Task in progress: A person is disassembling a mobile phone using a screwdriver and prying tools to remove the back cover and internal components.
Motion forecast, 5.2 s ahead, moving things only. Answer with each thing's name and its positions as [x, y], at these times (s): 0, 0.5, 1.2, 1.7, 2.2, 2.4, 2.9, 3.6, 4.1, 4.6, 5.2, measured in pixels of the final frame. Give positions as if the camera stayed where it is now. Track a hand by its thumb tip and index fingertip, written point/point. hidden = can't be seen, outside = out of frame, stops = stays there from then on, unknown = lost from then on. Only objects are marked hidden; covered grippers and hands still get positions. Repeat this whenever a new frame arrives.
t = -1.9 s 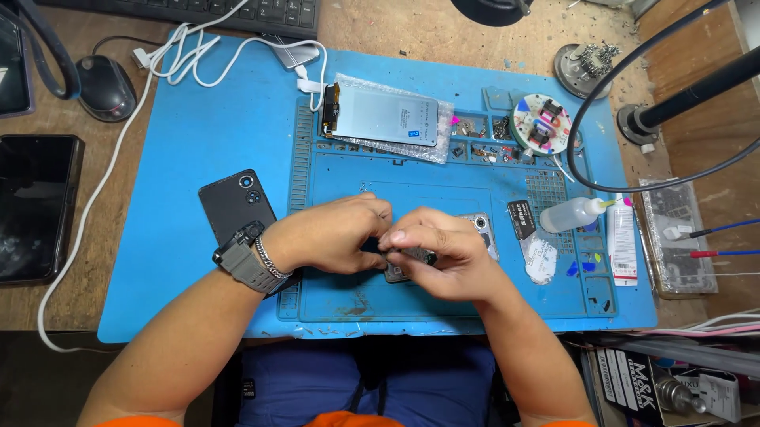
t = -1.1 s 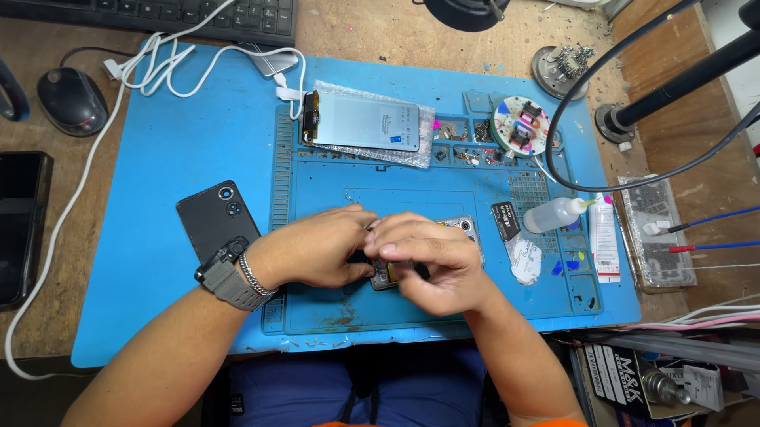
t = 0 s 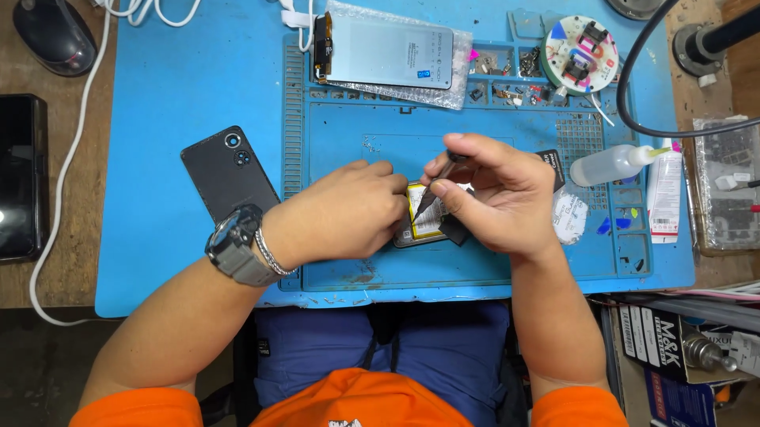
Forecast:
small precision screwdriver: [437, 185] [416, 209] [411, 216] [410, 209] [420, 209] [427, 208] [421, 209] [422, 200] [461, 182] [473, 165] [417, 190]
left hand: [392, 228]/[390, 220] [394, 223]/[385, 211] [357, 169]/[360, 168] [359, 163]/[373, 161] [404, 236]/[393, 225] [407, 239]/[400, 232] [407, 235]/[395, 229] [407, 236]/[399, 232] [409, 228]/[403, 223] [405, 227]/[400, 208] [347, 172]/[369, 167]
right hand: [433, 187]/[448, 141] [419, 216]/[414, 193] [409, 229]/[410, 216] [428, 214]/[416, 209] [428, 215]/[421, 207] [426, 223]/[426, 213] [418, 220]/[420, 211] [417, 219]/[420, 201] [468, 183]/[497, 129] [479, 160]/[510, 104] [419, 189]/[429, 148]

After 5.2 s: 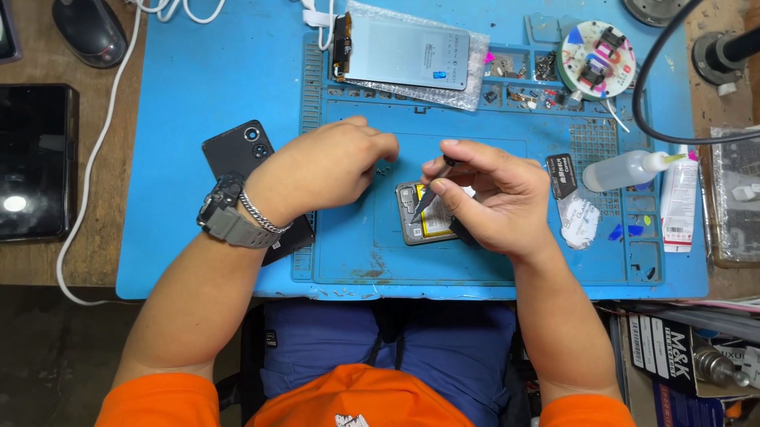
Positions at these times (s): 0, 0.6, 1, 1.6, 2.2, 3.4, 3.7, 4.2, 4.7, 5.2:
small precision screwdriver: [432, 187] [428, 208] [423, 215] [418, 211] [431, 207] [426, 217] [431, 203] [464, 171] [435, 187] [429, 211]
left hand: [363, 168]/[384, 164] [374, 173]/[388, 169] [376, 172]/[388, 171] [403, 236]/[401, 219] [429, 233]/[432, 222] [410, 233]/[407, 227] [411, 234]/[406, 227] [407, 228]/[400, 215] [394, 221]/[397, 224] [404, 229]/[405, 227]
right hand: [433, 186]/[446, 146] [434, 209]/[434, 190] [419, 233]/[421, 208] [424, 229]/[424, 214] [441, 227]/[437, 204] [426, 224]/[429, 215] [435, 212]/[437, 181] [466, 172]/[489, 116] [435, 195]/[443, 154] [424, 222]/[431, 211]

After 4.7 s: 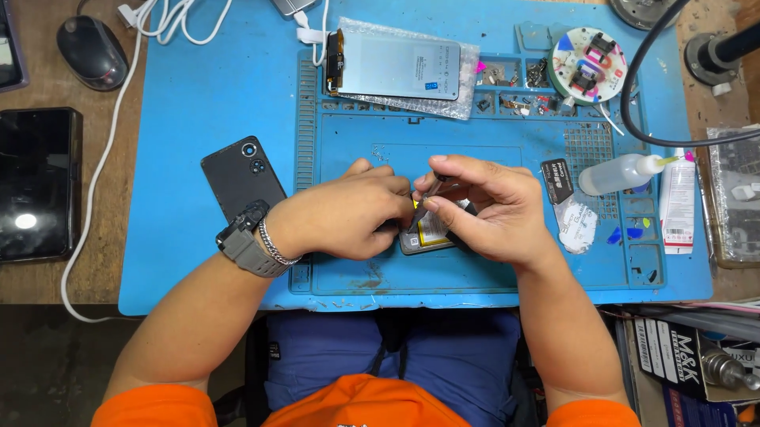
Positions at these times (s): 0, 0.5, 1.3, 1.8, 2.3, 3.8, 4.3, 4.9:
opened phone with yellow-edged battery: [458, 216] [460, 212] [465, 214] [480, 220] [473, 219] [475, 219] [463, 216] [457, 217]
small precision screwdriver: [427, 197] [421, 221] [456, 202] [444, 213] [436, 212] [424, 241] [433, 240] [440, 236]
left hand: [390, 231]/[393, 233] [400, 239]/[401, 236] [404, 230]/[403, 233] [405, 230]/[402, 221] [397, 234]/[401, 230] [408, 252]/[410, 240] [416, 262]/[406, 251] [422, 259]/[416, 254]
right hand: [427, 204]/[433, 164] [417, 232]/[422, 222] [457, 200]/[465, 158] [440, 224]/[440, 192] [432, 220]/[432, 196] [421, 250]/[418, 237] [421, 265]/[411, 266] [426, 264]/[425, 261]

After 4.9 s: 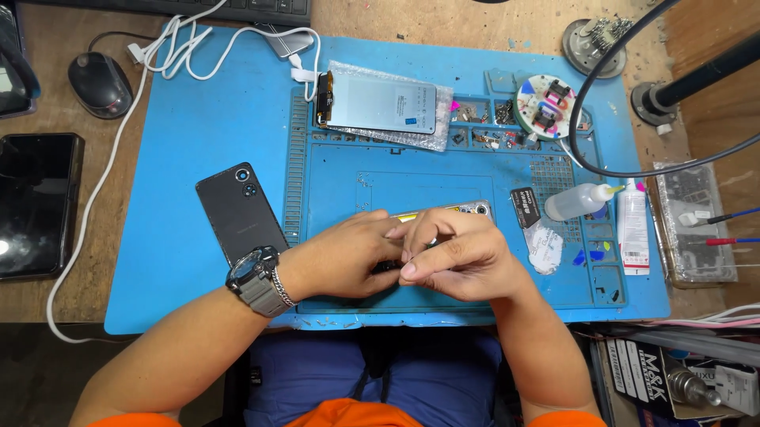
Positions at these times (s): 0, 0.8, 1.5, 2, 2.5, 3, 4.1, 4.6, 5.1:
small precision screwdriver: [418, 254] [409, 253] [408, 248] [406, 242] [396, 264] [389, 259] [404, 262] [397, 254] [431, 211]
left hand: [404, 278]/[399, 274] [401, 279]/[394, 273] [401, 279]/[401, 263] [374, 264]/[386, 253] [383, 274]/[381, 268] [387, 276]/[372, 267] [388, 280]/[385, 270] [389, 280]/[386, 272] [391, 269]/[390, 267]
right hand: [406, 279]/[405, 276] [414, 266]/[403, 264] [412, 257]/[407, 242] [407, 247]/[407, 223] [387, 287]/[386, 286] [397, 272]/[379, 272] [395, 280]/[392, 285] [402, 260]/[394, 246] [433, 200]/[441, 162]

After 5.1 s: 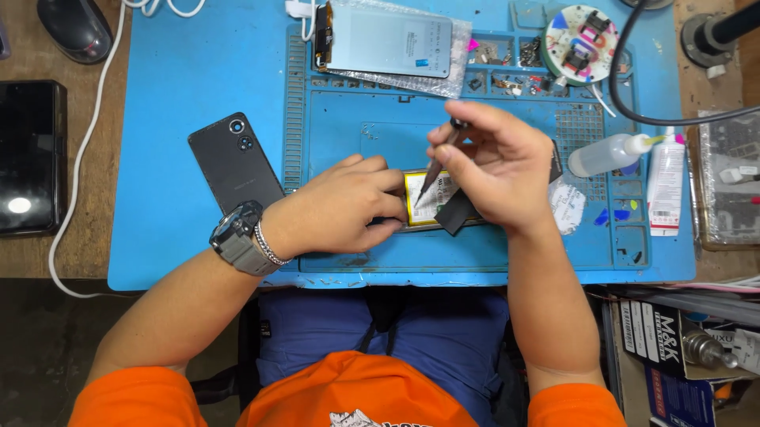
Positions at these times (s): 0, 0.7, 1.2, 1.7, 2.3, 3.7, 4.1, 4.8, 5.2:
small precision screwdriver: [438, 161] [458, 143] [457, 143] [461, 141] [463, 139] [415, 200] [406, 212] [420, 198] [415, 194]
left hand: [395, 225]/[393, 224] [407, 220]/[412, 223] [395, 227]/[402, 231] [404, 219]/[401, 225] [354, 157]/[345, 157] [389, 239]/[393, 225] [393, 240]/[391, 227] [391, 237]/[394, 221] [389, 236]/[397, 209]
right hand: [441, 149]/[452, 104] [461, 123]/[476, 81] [458, 124]/[474, 79] [464, 119]/[482, 77] [464, 117]/[482, 74] [409, 193]/[411, 161] [402, 222]/[398, 197] [419, 192]/[421, 151] [408, 185]/[411, 148]

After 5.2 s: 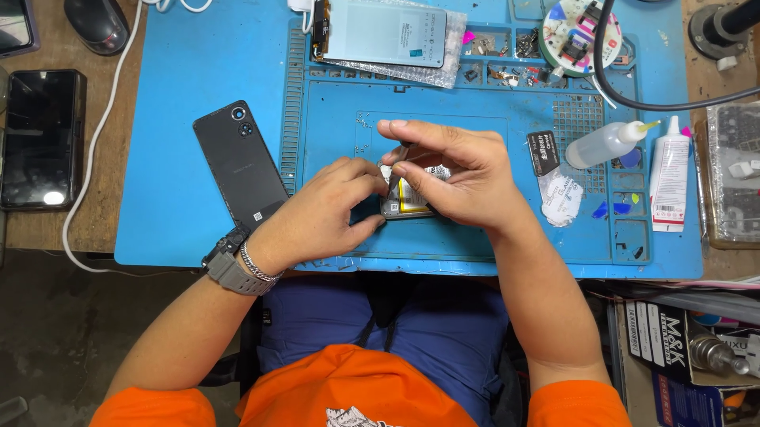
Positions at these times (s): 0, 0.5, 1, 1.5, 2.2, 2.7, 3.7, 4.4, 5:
opened phone with yellow-edged battery: [442, 190] [441, 186] [441, 187] [441, 187] [438, 188] [430, 185] [436, 176] [457, 175] [446, 186]
small precision screwdriver: [398, 172] [391, 180] [389, 174] [400, 170] [441, 163] stops
left hand: [380, 219]/[388, 194] [383, 218]/[388, 194] [382, 219]/[387, 195] [380, 219]/[391, 188] [382, 215]/[404, 157] [410, 224]/[368, 132] [408, 218]/[375, 133] [384, 163]/[382, 140] [388, 158]/[384, 151]
right hand: [393, 165]/[393, 125] [394, 170]/[380, 162] [381, 181]/[381, 155] [401, 168]/[391, 133] [463, 192]/[455, 136] [466, 187]/[459, 187] [474, 180]/[465, 183] [477, 193]/[502, 180] [461, 207]/[489, 203]

